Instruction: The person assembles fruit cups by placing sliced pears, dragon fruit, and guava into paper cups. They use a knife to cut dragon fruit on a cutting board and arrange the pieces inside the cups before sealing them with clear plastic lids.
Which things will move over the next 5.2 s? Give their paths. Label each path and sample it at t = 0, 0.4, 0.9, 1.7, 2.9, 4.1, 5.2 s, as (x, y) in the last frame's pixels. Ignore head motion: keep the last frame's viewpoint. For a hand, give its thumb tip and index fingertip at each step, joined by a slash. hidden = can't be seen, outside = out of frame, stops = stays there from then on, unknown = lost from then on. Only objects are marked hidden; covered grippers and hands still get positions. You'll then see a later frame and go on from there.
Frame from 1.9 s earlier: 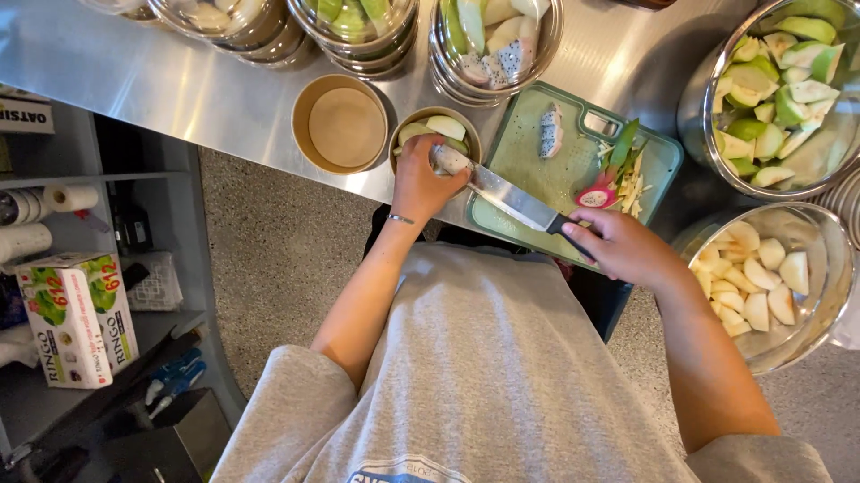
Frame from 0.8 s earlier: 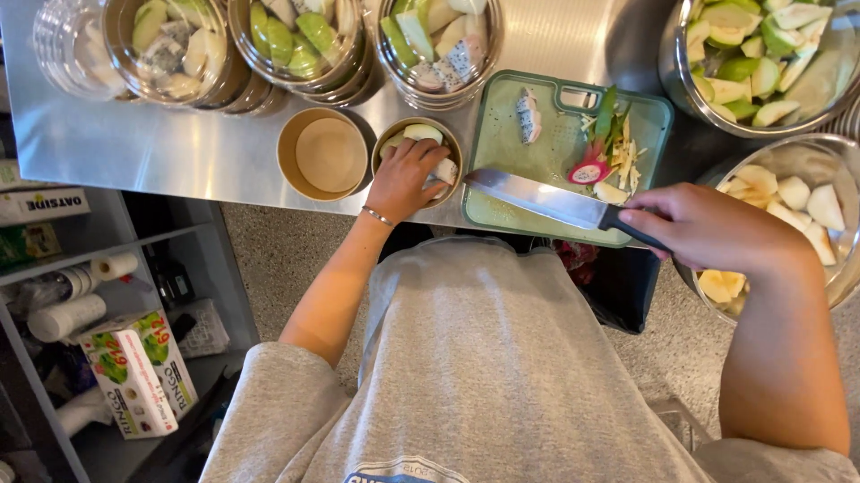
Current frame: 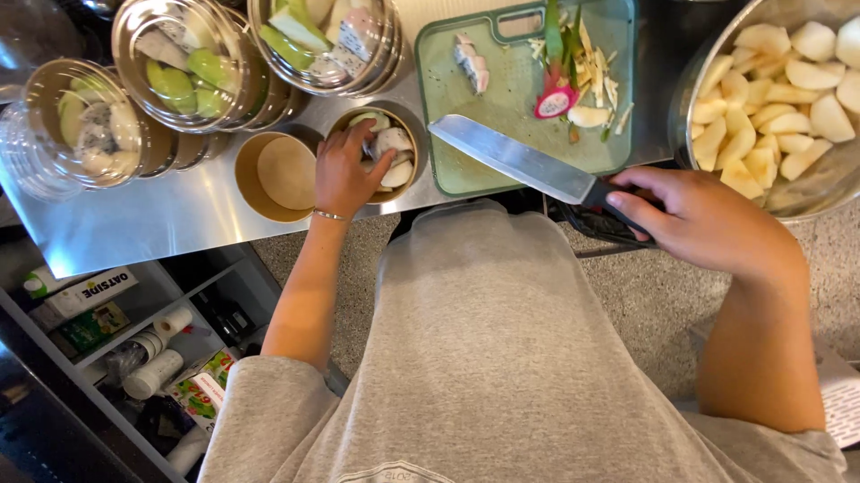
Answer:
kitchen knife with black handle: (548, 177) (527, 186) (527, 172) (546, 164) (521, 180) (527, 196) (561, 136)
dragon fruit piece: (392, 141) (388, 144) (388, 144) (394, 154) (490, 195) (491, 176) (412, 158)
left hand: (392, 154)/(373, 123) (381, 167)/(359, 136) (384, 173)/(369, 145) (399, 169)/(385, 151) (489, 206)/(481, 190) (493, 186)/(485, 173) (419, 168)/(406, 149)
right hand: (607, 201)/(613, 199) (591, 213)/(593, 211) (590, 205)/(585, 195) (596, 222)/(593, 212) (541, 249)/(547, 222) (553, 253)/(554, 230) (581, 193)/(587, 169)

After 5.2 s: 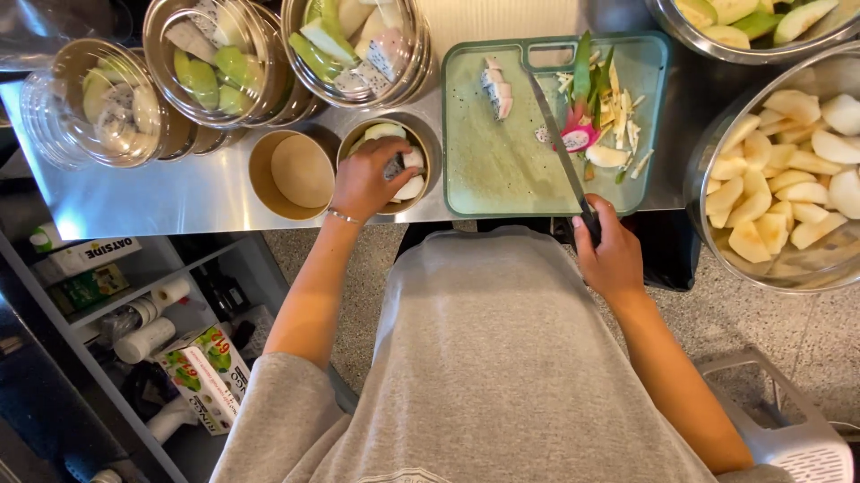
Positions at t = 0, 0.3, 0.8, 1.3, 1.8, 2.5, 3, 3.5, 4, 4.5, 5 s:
kitchen knife with black handle: (566, 161) (575, 160) (613, 204) (548, 215) (522, 173) (540, 189) stops
clear plastic lid: (56, 118) (56, 118) (56, 118) (56, 118) (56, 118) (56, 118) (56, 118) (79, 133) (61, 143) (190, 208) (183, 197)
left hand: (417, 170)/(407, 148) (415, 179)/(418, 165) (545, 179)/(561, 120) (468, 217)/(465, 209) (408, 226)/(400, 217) (144, 243)/(152, 236) (165, 262)/(167, 255) (163, 256)/(164, 249) (167, 227)/(164, 223) (154, 258)/(170, 247) (162, 257)/(172, 245)
right hand: (577, 220)/(587, 197) (595, 234)/(610, 208) (645, 271)/(660, 244) (588, 245)/(592, 228) (561, 193)/(562, 180) (99, 224)/(89, 219) (129, 162)/(141, 160) (119, 166)/(118, 161) (76, 176)/(73, 174) (210, 244)/(194, 237) (97, 172)/(97, 169)

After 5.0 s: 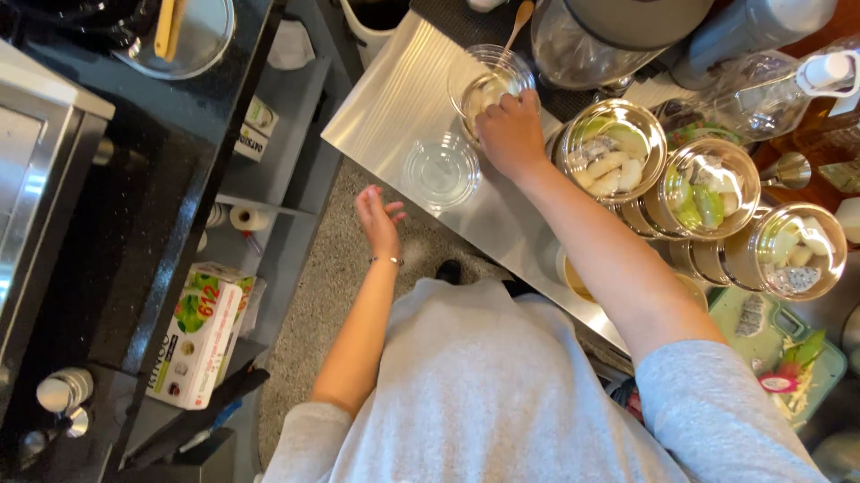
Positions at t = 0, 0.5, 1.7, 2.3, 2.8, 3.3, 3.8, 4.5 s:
clear plastic lid: (490, 85) (507, 126) (448, 180) (427, 234) (443, 244) (439, 169) (468, 165) (468, 165)
clear plastic lid: (490, 87) (510, 128) (451, 182) (435, 236) (461, 248) (526, 263) (635, 348) (719, 327)
left hand: (371, 192)/(376, 187) (429, 195)/(409, 151) (466, 222)/(450, 176) (456, 247)/(444, 196) (447, 249)/(427, 192) (389, 186)/(357, 148) (412, 173)/(398, 152) (527, 270)/(520, 255)
right hand: (483, 125)/(487, 124) (555, 148)/(548, 147) (479, 203)/(487, 159) (475, 238)/(465, 198) (496, 237)/(484, 214) (573, 271)/(563, 249) (669, 361)/(677, 357) (726, 352)/(753, 335)

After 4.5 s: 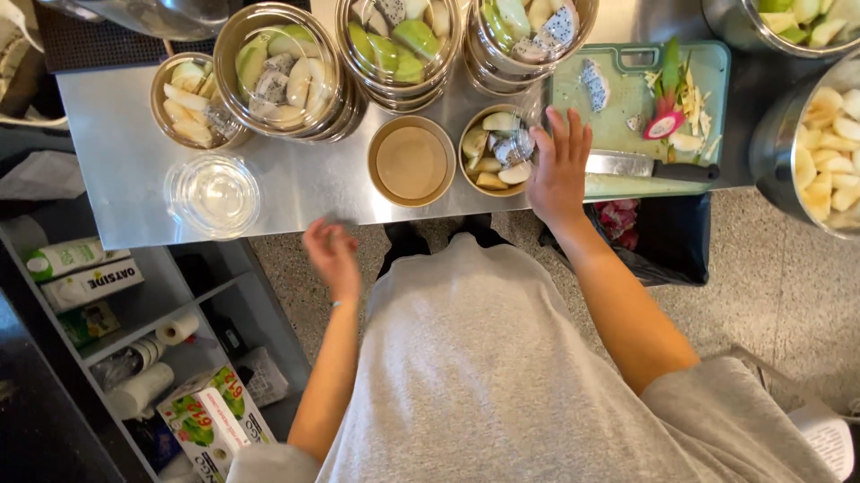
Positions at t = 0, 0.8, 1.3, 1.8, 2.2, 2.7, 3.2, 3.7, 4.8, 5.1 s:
brown paper cup with mixed fruit: (500, 152) (488, 154) (488, 152) (484, 158) (483, 157) (485, 157) (486, 158) (481, 164) (406, 229) (221, 232)
brown paper cup: (411, 161) (356, 169) (353, 182) stops
clear plastic lid: (517, 141) (489, 152) (488, 150) (484, 156) (484, 154) (486, 155) (488, 156) (482, 162) (405, 228) (217, 233)
left hand: (337, 230)/(323, 222) (341, 202)/(297, 181) (371, 213)/(370, 207) (444, 153)/(447, 150) (448, 152)/(447, 145) (453, 134)/(449, 134) (450, 147)/(453, 149) (434, 166)/(434, 161) (382, 258)/(359, 248) (171, 266)/(173, 248)
right hand: (540, 158)/(535, 129) (470, 201)/(471, 154) (469, 197)/(462, 135) (467, 197)/(459, 135) (463, 194)/(461, 132) (463, 195)/(462, 128) (466, 194)/(468, 123) (485, 170)/(506, 111) (460, 235)/(450, 215) (299, 260)/(286, 223)

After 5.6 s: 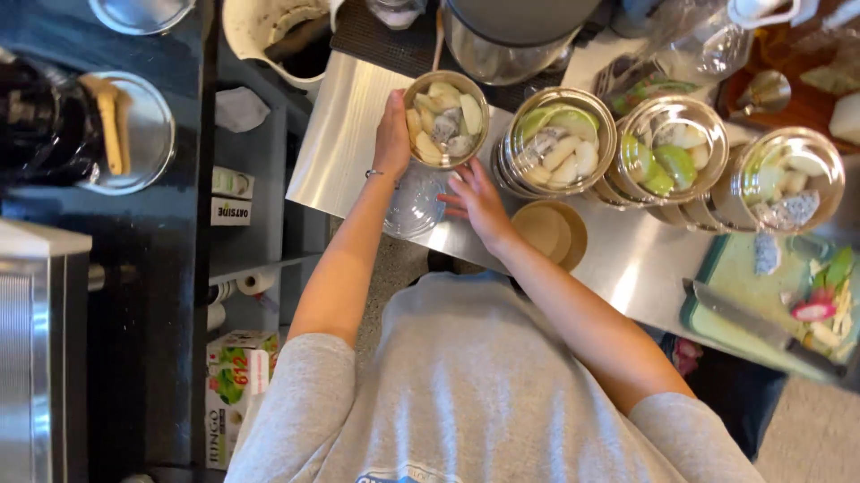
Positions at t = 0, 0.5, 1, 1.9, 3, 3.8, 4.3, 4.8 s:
brown paper cup with mixed fruit: (442, 119) (480, 138) stops
clear plastic lid: (442, 119) (483, 146) stops
left hand: (394, 95)/(408, 92) (393, 99)/(398, 85) (650, 441)/(680, 398) (836, 480)/(857, 438) outside (836, 399)/outside (837, 414)/(855, 407) (846, 417)/(855, 415)
right hand: (455, 176)/(465, 148) (477, 223)/(468, 225) (695, 348)/(680, 355) (761, 427)/(750, 438) outside outside/(859, 430) outside (853, 458)/(846, 431)

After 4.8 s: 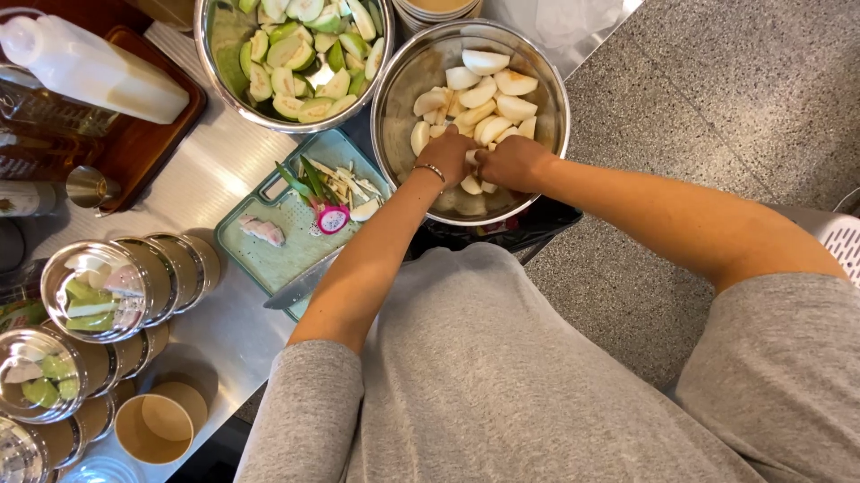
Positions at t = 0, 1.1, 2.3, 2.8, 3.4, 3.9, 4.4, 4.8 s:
brown paper cup: (156, 427) (156, 427) (156, 427) (187, 439) (190, 435) (199, 425) (207, 417) (211, 408)
peeled pear slice: hidden (282, 311) (228, 420) stops
handful of peeled pear slices: hidden (385, 209) (236, 384) (244, 385) (215, 424) (220, 416) (236, 401) (228, 403)
left hand: (470, 168)/(478, 149) (298, 318)/(286, 304) (239, 435)/(216, 435) (240, 428)/(215, 425) (231, 432)/(212, 428) (233, 429)/(217, 424) (233, 427)/(216, 425) (217, 450)/(218, 447)
right hand: (514, 179)/(489, 169) (374, 208)/(363, 200) (241, 394)/(232, 383) (242, 383)/(229, 381) (213, 427)/(206, 429) (207, 421)/(199, 414) (236, 408)/(227, 393) (201, 419)/(207, 409)

